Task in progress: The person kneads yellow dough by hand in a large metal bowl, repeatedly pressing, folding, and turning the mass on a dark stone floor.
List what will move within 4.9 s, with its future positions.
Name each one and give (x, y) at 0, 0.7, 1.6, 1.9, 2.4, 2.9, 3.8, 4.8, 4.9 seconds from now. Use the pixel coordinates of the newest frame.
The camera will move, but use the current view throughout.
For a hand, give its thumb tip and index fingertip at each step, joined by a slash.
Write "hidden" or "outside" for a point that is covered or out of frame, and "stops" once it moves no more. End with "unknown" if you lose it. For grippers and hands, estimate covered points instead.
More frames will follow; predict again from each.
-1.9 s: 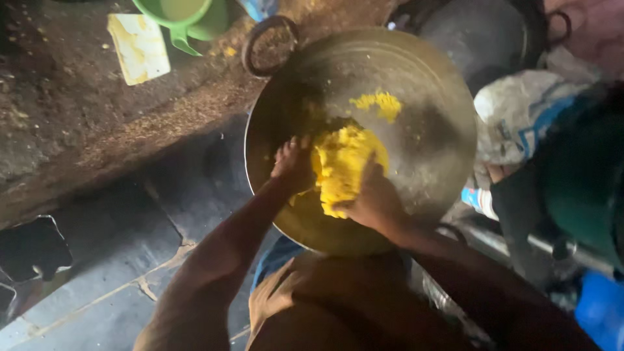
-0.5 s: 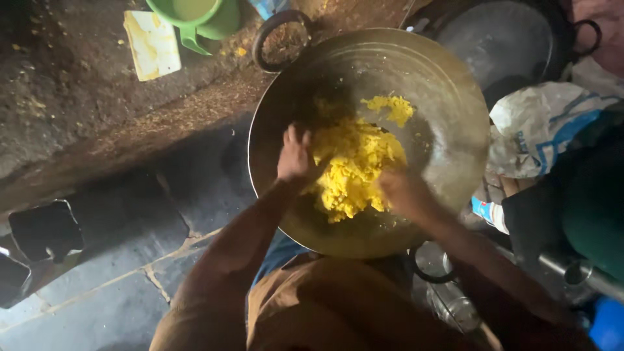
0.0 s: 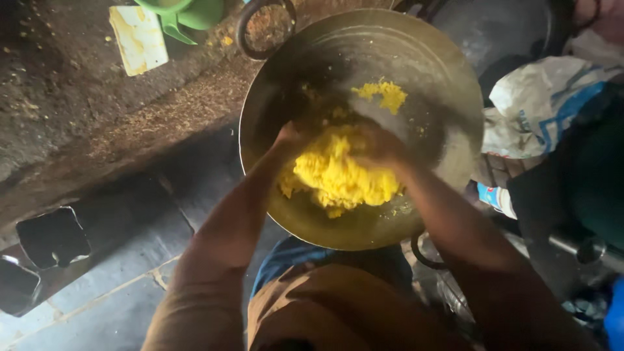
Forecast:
yellow dough: (341, 174) (345, 162) (344, 172) (351, 177) (350, 147) (348, 154) (344, 143) (339, 165) (339, 160)
left hand: (333, 142)/(311, 112) (349, 172)/(342, 121) (326, 193)/(326, 150) (336, 212)/(344, 161) (336, 148)/(350, 115) (330, 135)/(337, 102) (333, 162)/(344, 112) (316, 192)/(328, 137) (322, 184)/(330, 134)
right hand: (343, 158)/(345, 128) (350, 161)/(358, 119) (359, 196)/(367, 160) (362, 206)/(368, 168) (357, 144)/(357, 103) (358, 137)/(357, 104) (341, 153)/(346, 111) (325, 194)/(342, 144) (321, 188)/(340, 136)

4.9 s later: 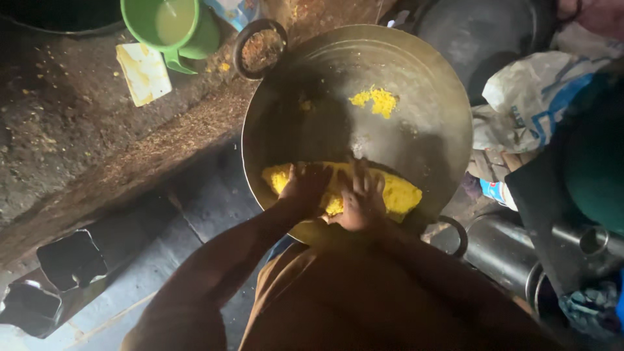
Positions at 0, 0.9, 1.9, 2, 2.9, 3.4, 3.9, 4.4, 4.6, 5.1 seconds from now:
yellow dough: (341, 190) (341, 165) (343, 163) (343, 155) (349, 176) (342, 159) (342, 160) (343, 154) (347, 159) (338, 184)
left hand: (327, 214)/(331, 164) (329, 156)/(326, 121) (332, 159)/(332, 145) (330, 149)/(331, 136) (309, 171)/(312, 157) (333, 191)/(329, 173) (339, 183)/(337, 173) (334, 182)/(330, 164) (335, 131)/(326, 108) (341, 165)/(333, 130)
right hand: (326, 219)/(340, 168) (349, 142)/(352, 128) (339, 157)/(340, 128) (340, 145)/(341, 119) (392, 162)/(379, 160) (333, 189)/(350, 151) (331, 168)/(340, 144) (350, 177)/(351, 163) (401, 94)/(399, 83) (344, 164)/(339, 139)

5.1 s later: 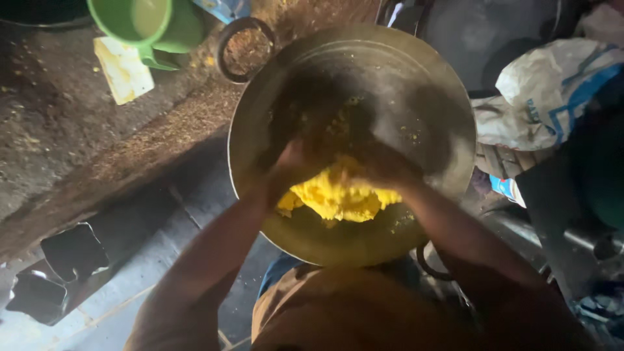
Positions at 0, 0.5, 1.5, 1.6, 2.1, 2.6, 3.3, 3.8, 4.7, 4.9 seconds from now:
yellow dough: (339, 187) (338, 183) (347, 170) (347, 182) (350, 160) (350, 143) (348, 164) (347, 141) (354, 151) (339, 130)
left hand: (341, 167)/(332, 128) (325, 201)/(335, 159) (325, 192)/(327, 145) (332, 217)/(331, 166) (328, 172)/(330, 138) (324, 130)/(320, 95) (331, 195)/(328, 145) (323, 146)/(319, 115) (301, 162)/(309, 152) (309, 149)/(300, 126)
right hand: (345, 167)/(339, 137) (336, 194)/(339, 159) (353, 194)/(358, 150) (352, 219)/(366, 169) (342, 171)/(341, 134) (347, 108)/(344, 92) (348, 193)/(343, 138) (342, 124)/(345, 110) (385, 135)/(382, 120) (377, 139)/(378, 120)

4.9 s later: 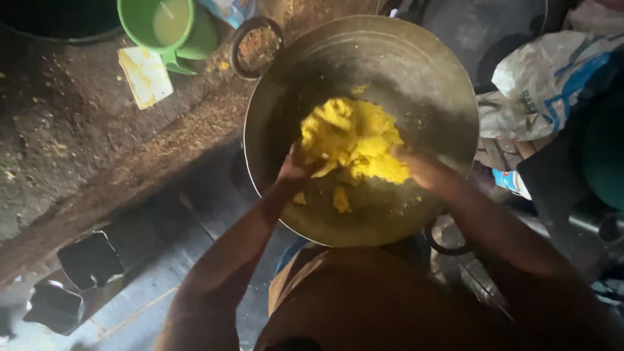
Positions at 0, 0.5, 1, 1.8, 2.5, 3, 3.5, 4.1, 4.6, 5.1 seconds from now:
yellow dough: (353, 140) (350, 135) (346, 137) (354, 125) (350, 169) (344, 136) (338, 162) (346, 146) (351, 155) (357, 175)
left hand: (324, 159)/(314, 138) (355, 162)/(346, 151) (348, 166)/(343, 159) (338, 91)/(322, 76) (347, 175)/(326, 139) (354, 121)/(337, 97) (344, 161)/(334, 116) (344, 157)/(339, 121) (339, 124)/(337, 92) (341, 210)/(347, 162)
right hand: (392, 147)/(391, 130) (350, 151)/(357, 145) (351, 161)/(354, 149) (352, 62)/(358, 62) (351, 164)/(359, 134) (348, 113)/(353, 96) (355, 157)/(370, 113) (351, 144)/(348, 115) (353, 130)/(356, 126) (367, 199)/(368, 169)

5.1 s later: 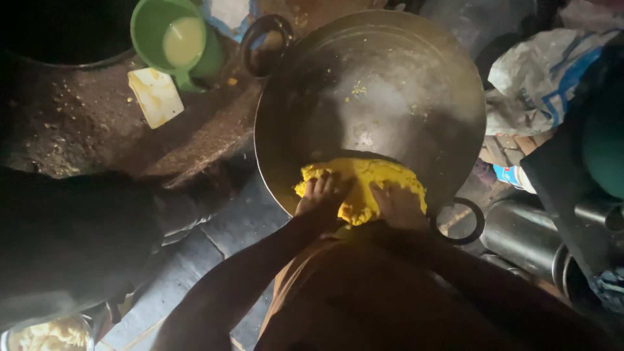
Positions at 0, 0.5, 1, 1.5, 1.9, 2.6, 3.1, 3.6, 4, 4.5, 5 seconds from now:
yellow dough: (361, 189) (354, 157) (355, 156) (359, 83) (362, 85) (344, 96) (329, 120) (332, 157) (343, 171) (346, 155) (349, 153)
left hand: (347, 226)/(351, 177) (348, 163)/(348, 120) (343, 148)/(341, 108) (328, 92)/(315, 48) (310, 143)/(292, 112) (301, 147)/(287, 132) (305, 144)/(287, 126) (324, 168)/(306, 133) (339, 171)/(325, 136) (351, 134)/(335, 104) (349, 123)/(331, 91)
right hand: (373, 215)/(372, 184) (363, 145)/(354, 112) (356, 128)/(350, 109) (384, 97)/(401, 59) (345, 150)/(354, 124) (371, 133)/(374, 129) (327, 82)/(334, 63) (330, 194)/(331, 164) (341, 185)/(337, 135) (343, 129)/(351, 100) (357, 124)/(363, 116)

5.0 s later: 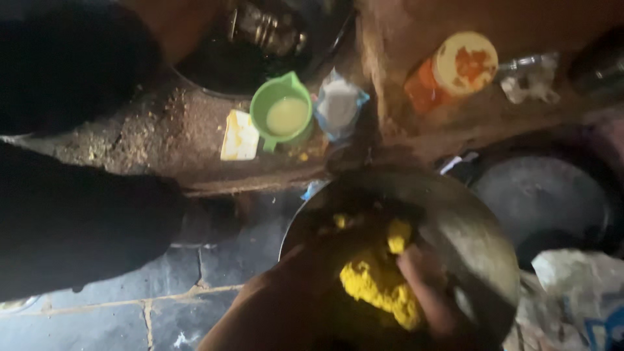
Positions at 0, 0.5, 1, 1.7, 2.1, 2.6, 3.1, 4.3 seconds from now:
yellow dough: (380, 273) (364, 283) (376, 276) (377, 286) (356, 291) (375, 277) (383, 264) (378, 261)
left hand: (398, 251)/(397, 215) (344, 317)/(356, 266) (375, 275)/(389, 237) (375, 276)/(388, 233) (331, 309)/(355, 262) (385, 261)/(397, 231) (385, 247)/(394, 218) (381, 238)/(386, 217)
right hand: (402, 253)/(411, 250) (359, 326)/(392, 285) (373, 276)/(398, 257) (380, 271)/(400, 252) (342, 317)/(370, 269) (375, 260)/(399, 231) (401, 250)/(407, 246) (385, 248)/(402, 224)

